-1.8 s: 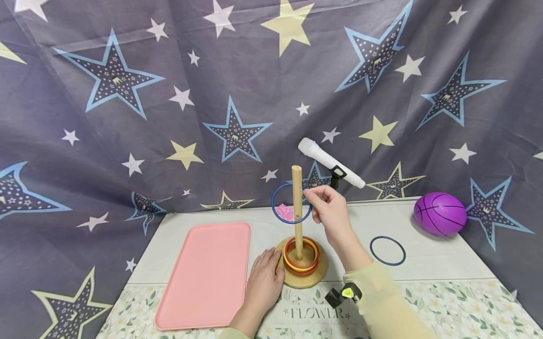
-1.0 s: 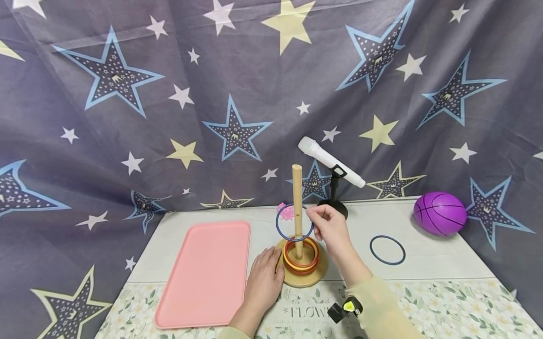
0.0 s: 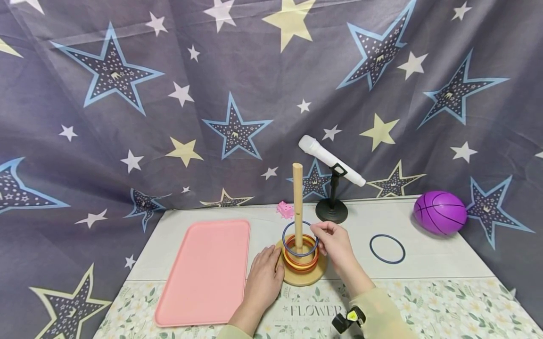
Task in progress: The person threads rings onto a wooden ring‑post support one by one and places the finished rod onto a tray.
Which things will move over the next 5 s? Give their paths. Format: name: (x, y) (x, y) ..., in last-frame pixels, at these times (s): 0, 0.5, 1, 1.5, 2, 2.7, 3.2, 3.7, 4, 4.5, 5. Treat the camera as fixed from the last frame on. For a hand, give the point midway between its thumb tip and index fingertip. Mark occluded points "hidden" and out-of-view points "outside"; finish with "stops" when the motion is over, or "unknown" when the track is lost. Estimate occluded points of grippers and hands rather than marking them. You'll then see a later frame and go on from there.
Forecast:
blue plastic ring: (300, 238) (300, 246) stops
right hand: (305, 227) (305, 232) (306, 237) (314, 233) (336, 229) (362, 234) (368, 239) (370, 240) (369, 242) (367, 241) (367, 237)

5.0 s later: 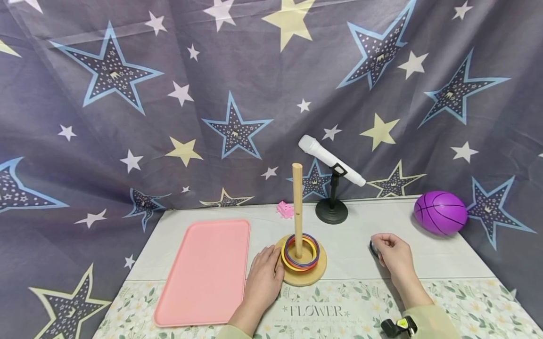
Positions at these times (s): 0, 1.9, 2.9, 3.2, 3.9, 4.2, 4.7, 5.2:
blue plastic ring: (387, 250) (387, 250) (388, 250) (384, 249) (370, 227) (362, 217) (343, 198) (328, 184)
right hand: (367, 237) (390, 236) (389, 241) (386, 239) (370, 214) (361, 203) (344, 185) (329, 170)

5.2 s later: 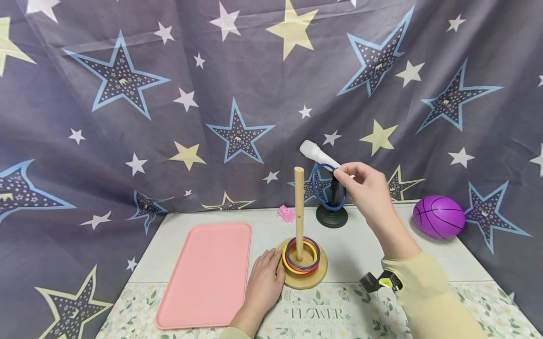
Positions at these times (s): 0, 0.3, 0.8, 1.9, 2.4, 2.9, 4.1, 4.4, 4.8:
blue plastic ring: (329, 186) (318, 182) (304, 181) (304, 212) (308, 230) (306, 247) (302, 253) stops
right hand: (329, 174) (320, 168) (308, 171) (309, 202) (313, 218) (312, 235) (309, 238) (311, 231) (302, 224)

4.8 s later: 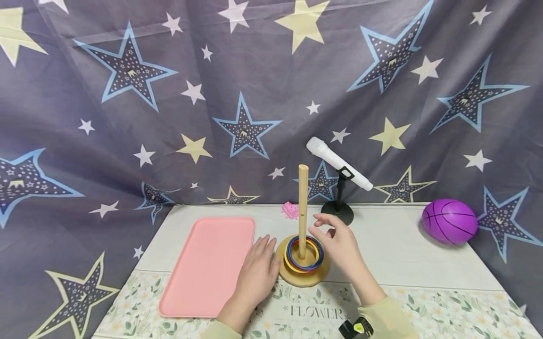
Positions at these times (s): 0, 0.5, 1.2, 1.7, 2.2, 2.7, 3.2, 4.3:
wooden ring post with red and yellow rings: (302, 239) (302, 239) (302, 240) (303, 239) (302, 239) (294, 235) (285, 234) (251, 230)
blue plastic ring: (305, 252) (305, 252) (305, 253) (305, 254) (304, 253) (296, 251) (290, 254) (255, 249)
blue plastic ring: (305, 251) (305, 251) (305, 252) (305, 252) (304, 251) (296, 249) (288, 252) (255, 247)
left hand: (271, 247) (255, 246) (228, 243) (210, 242) (190, 244) (180, 249) (178, 253) (175, 255)
right hand: (306, 222) (297, 216) (290, 216) (290, 218) (289, 217) (279, 212) (270, 210) (234, 206)

